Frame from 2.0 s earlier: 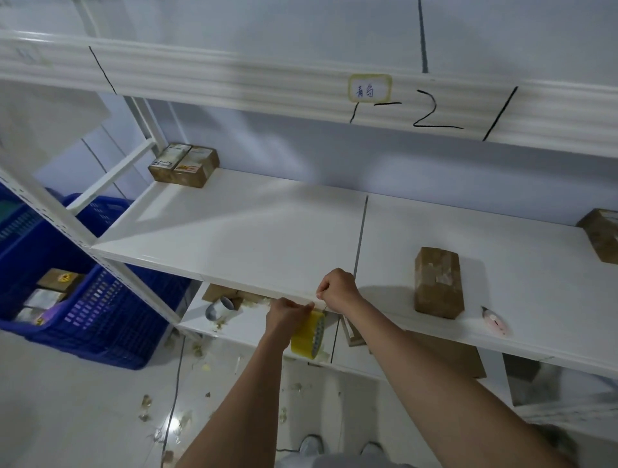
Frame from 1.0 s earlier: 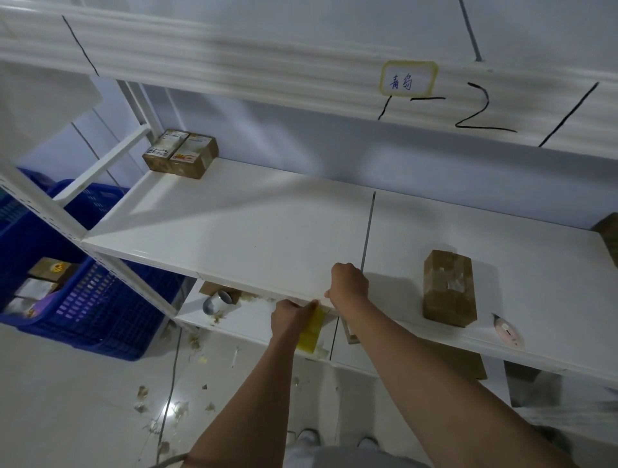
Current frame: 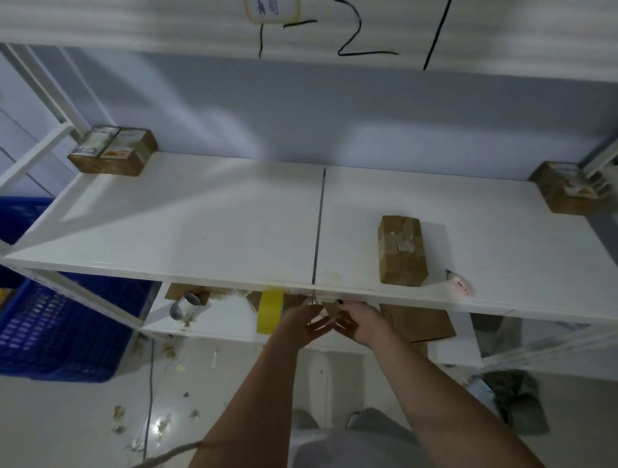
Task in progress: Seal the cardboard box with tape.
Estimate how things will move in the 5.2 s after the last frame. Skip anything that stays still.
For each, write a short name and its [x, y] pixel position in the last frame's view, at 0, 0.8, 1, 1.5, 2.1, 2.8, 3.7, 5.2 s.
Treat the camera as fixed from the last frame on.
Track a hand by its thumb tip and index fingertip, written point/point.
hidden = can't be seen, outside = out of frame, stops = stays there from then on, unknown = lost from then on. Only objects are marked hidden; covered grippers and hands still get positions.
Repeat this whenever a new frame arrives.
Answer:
clear tape strip: [324, 312] [328, 310] [332, 320] [335, 298] [339, 287] [332, 287] [328, 281] [421, 247]
left hand: [324, 314]/[325, 309] [329, 314]/[329, 315] [337, 320]/[333, 326] [327, 276]/[327, 295] [331, 282]/[329, 286] [330, 286]/[328, 288] [320, 272]/[318, 287] [387, 233]/[390, 239]
right hand: [334, 309]/[332, 308] [334, 315]/[331, 312] [337, 323]/[337, 321] [341, 304]/[340, 305] [340, 292]/[340, 295] [334, 293]/[338, 293] [343, 288]/[341, 278] [445, 257]/[452, 257]

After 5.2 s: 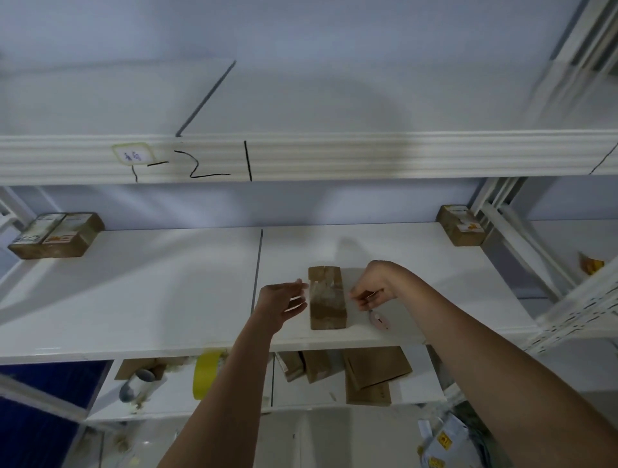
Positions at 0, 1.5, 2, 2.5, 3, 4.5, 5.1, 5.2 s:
left hand: [301, 284]/[306, 289] [304, 284]/[299, 287] [302, 284]/[294, 291] [305, 290]/[295, 297] [308, 293]/[300, 306] [306, 300]/[308, 304] [303, 288]/[305, 292] [303, 291]/[304, 294]
right hand: [350, 298]/[355, 298] [352, 287]/[352, 284] [349, 288]/[352, 286] [350, 291]/[354, 291] [348, 299]/[349, 298] [341, 300]/[347, 302] [349, 289]/[351, 288] [347, 289]/[349, 288]

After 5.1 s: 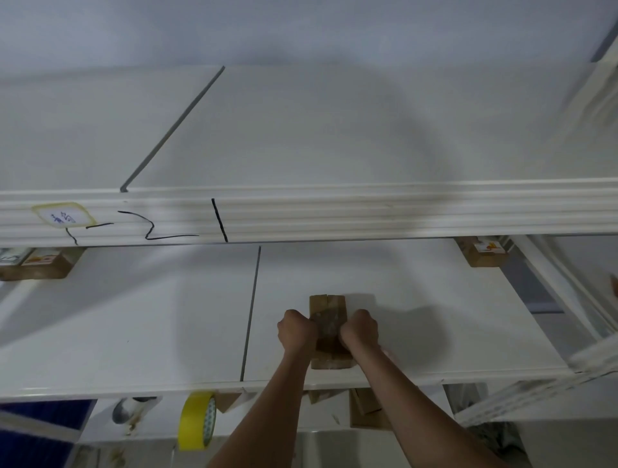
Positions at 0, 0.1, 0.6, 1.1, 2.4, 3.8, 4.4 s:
yellow tape roll: [197, 421] [197, 421] [197, 421] [197, 421] [197, 421] [197, 422] [180, 438]
left hand: [303, 321]/[304, 325] [303, 324]/[304, 327] [315, 332]/[309, 329] [320, 332]/[308, 338] [188, 381]/[177, 393] [189, 402]/[192, 401] [176, 414]/[181, 410]
right hand: [354, 323]/[356, 321] [352, 323]/[354, 320] [336, 326]/[349, 331] [332, 332]/[350, 331] [233, 371]/[229, 372] [205, 395]/[218, 385] [187, 402]/[195, 399]

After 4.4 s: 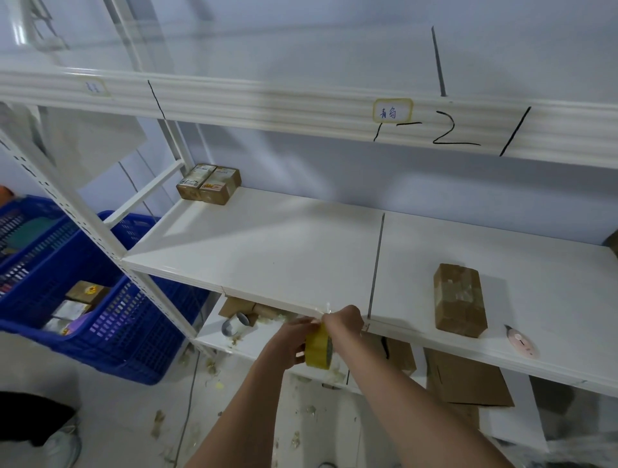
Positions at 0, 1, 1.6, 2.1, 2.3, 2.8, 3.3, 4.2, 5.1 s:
yellow tape roll: [319, 345] [381, 307] [446, 281] [450, 280] [440, 277] [430, 275] [407, 291] [406, 295] [406, 296]
left hand: [321, 325]/[321, 324] [397, 285]/[391, 285] [458, 265]/[449, 268] [457, 266]/[453, 270] [454, 260]/[446, 264] [451, 266]/[431, 269] [440, 282]/[411, 281] [439, 288]/[413, 281] [439, 291]/[414, 278]
right hand: [325, 320]/[332, 320] [411, 292]/[408, 292] [467, 270]/[473, 270] [482, 276]/[485, 277] [482, 273]/[482, 274] [484, 278]/[487, 280] [489, 291]/[492, 295] [485, 297]/[489, 301] [485, 285]/[481, 287]

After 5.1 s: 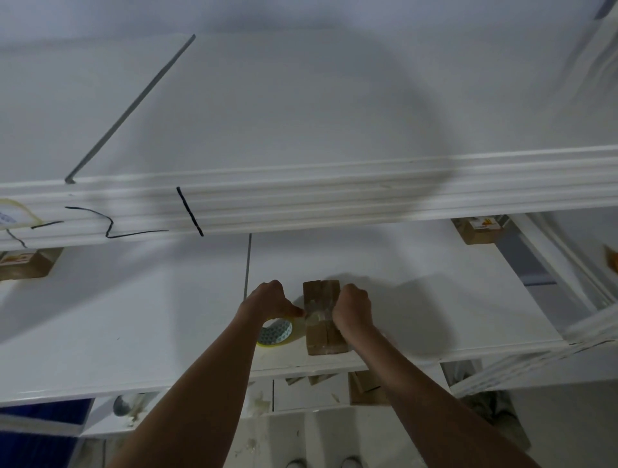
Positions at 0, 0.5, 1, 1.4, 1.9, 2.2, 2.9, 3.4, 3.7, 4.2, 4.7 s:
yellow tape roll: [274, 330] [277, 330] [279, 323] [272, 319] [268, 321] [269, 320] [273, 306] [269, 302] [273, 294] [272, 293] [264, 285]
small brown cardboard box: [324, 317] [324, 317] [323, 316] [323, 316] [321, 317] [321, 316] [323, 303] [323, 293] [322, 285] [320, 283] [325, 278]
left hand: [306, 314]/[279, 307] [306, 313]/[280, 306] [300, 305]/[284, 313] [288, 305]/[269, 310] [291, 309]/[273, 310] [292, 311]/[275, 309] [300, 296]/[275, 293] [299, 290]/[271, 286] [295, 280]/[279, 276] [290, 276]/[272, 280] [290, 272]/[262, 275]
right hand: [342, 297]/[340, 300] [312, 301]/[330, 295] [321, 297]/[334, 297] [318, 300]/[341, 295] [312, 302]/[334, 296] [307, 303]/[333, 292] [299, 289]/[335, 276] [305, 277]/[341, 271] [305, 267]/[333, 267] [299, 278]/[323, 272] [311, 273]/[328, 266]

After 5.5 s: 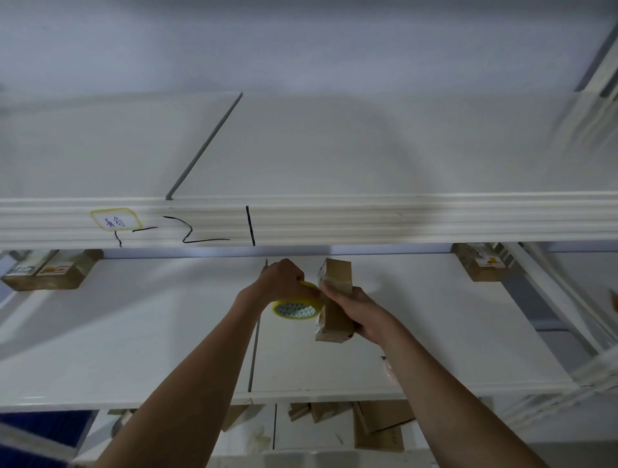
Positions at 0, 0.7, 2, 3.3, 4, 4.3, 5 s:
yellow tape roll: [297, 304] [294, 313] [283, 311] [290, 308] [279, 313] [284, 307] [267, 314]
small brown cardboard box: [335, 300] [331, 313] [330, 303] [337, 298] [328, 301] [329, 299] [336, 304]
left hand: [321, 293]/[295, 294] [307, 300]/[293, 301] [312, 299]/[293, 299] [304, 296]/[293, 299] [310, 303]/[291, 303] [309, 298]/[295, 298] [301, 299]/[277, 301]
right hand: [315, 286]/[326, 292] [326, 308]/[329, 304] [318, 307]/[325, 289] [338, 279]/[326, 288] [319, 280]/[327, 291] [313, 302]/[325, 296] [327, 302]/[334, 301]

